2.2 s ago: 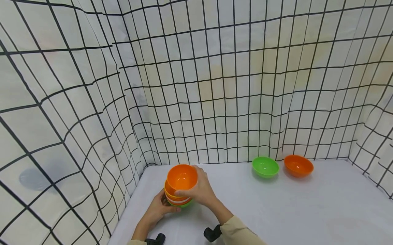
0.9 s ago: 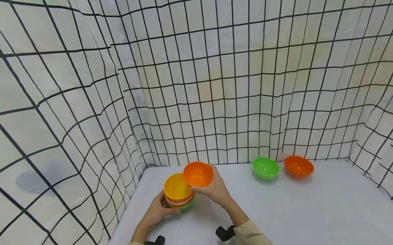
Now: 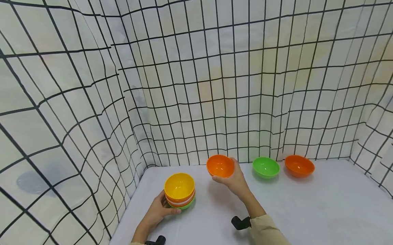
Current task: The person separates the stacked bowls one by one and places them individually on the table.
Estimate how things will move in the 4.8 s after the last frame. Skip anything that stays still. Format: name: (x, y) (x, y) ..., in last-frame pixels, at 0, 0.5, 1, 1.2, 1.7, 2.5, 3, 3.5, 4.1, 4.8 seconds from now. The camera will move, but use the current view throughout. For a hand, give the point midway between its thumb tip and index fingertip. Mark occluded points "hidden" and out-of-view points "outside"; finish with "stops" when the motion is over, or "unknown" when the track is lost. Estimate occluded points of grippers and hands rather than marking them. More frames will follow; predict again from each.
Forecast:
orange bowl: (220, 167) (224, 168) (229, 170) (233, 170) (236, 172) stops
right hand: (213, 166) (216, 166) (222, 169) (226, 170) (230, 173) stops

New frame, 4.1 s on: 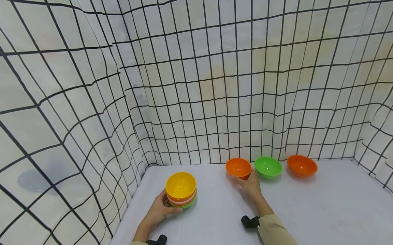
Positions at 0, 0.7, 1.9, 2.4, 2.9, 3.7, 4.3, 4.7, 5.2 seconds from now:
yellow bowl: (181, 186) (181, 186) (181, 186) (181, 186) (181, 186) (181, 186) (181, 185) (185, 181) (193, 175)
right hand: (234, 172) (235, 172) (203, 173) (188, 182) (179, 185) (175, 184) (175, 184) (180, 179) (187, 173)

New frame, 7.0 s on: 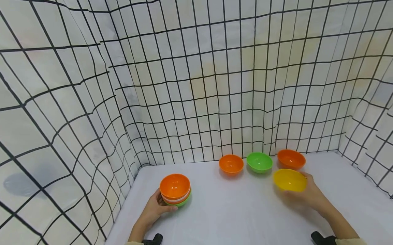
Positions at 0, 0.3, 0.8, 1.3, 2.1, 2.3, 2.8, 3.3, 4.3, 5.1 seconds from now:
yellow bowl: (290, 182) (296, 182) (302, 181) (306, 181) stops
right hand: (285, 179) (292, 179) (298, 179) (302, 179) (303, 179) (303, 179) (299, 174) (240, 182) (173, 186) (171, 185)

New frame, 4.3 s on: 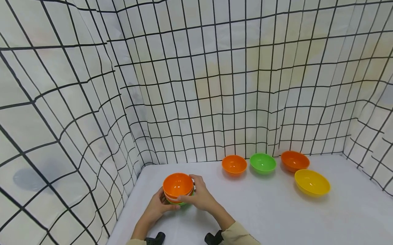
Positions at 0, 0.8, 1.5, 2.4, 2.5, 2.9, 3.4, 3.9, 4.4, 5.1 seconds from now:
orange bowl: (178, 186) (178, 186) (178, 185) (181, 181) (182, 180) (186, 177) (190, 174) (195, 170) (209, 174) (245, 188)
right hand: (176, 185) (174, 184) (173, 184) (176, 179) (178, 178) (180, 175) (185, 172) (190, 169) (205, 173) (239, 186)

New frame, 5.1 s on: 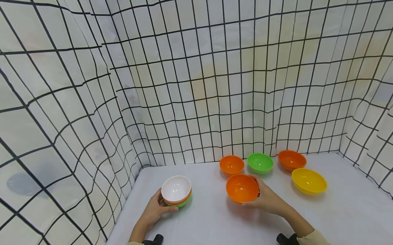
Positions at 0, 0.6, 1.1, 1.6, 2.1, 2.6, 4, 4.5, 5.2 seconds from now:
orange bowl: (243, 189) (256, 186) (263, 185) (267, 185) stops
right hand: (237, 186) (250, 183) (257, 184) (261, 185) (262, 183) (263, 183) (263, 183) (262, 180) (250, 178)

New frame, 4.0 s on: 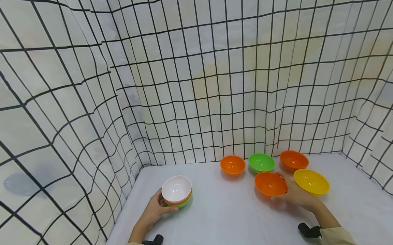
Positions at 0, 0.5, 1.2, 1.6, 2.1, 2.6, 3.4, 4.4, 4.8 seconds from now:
right hand: (265, 183) (264, 181) (252, 179) (235, 190) (207, 191) (186, 188) (174, 187) (172, 187) (176, 181)

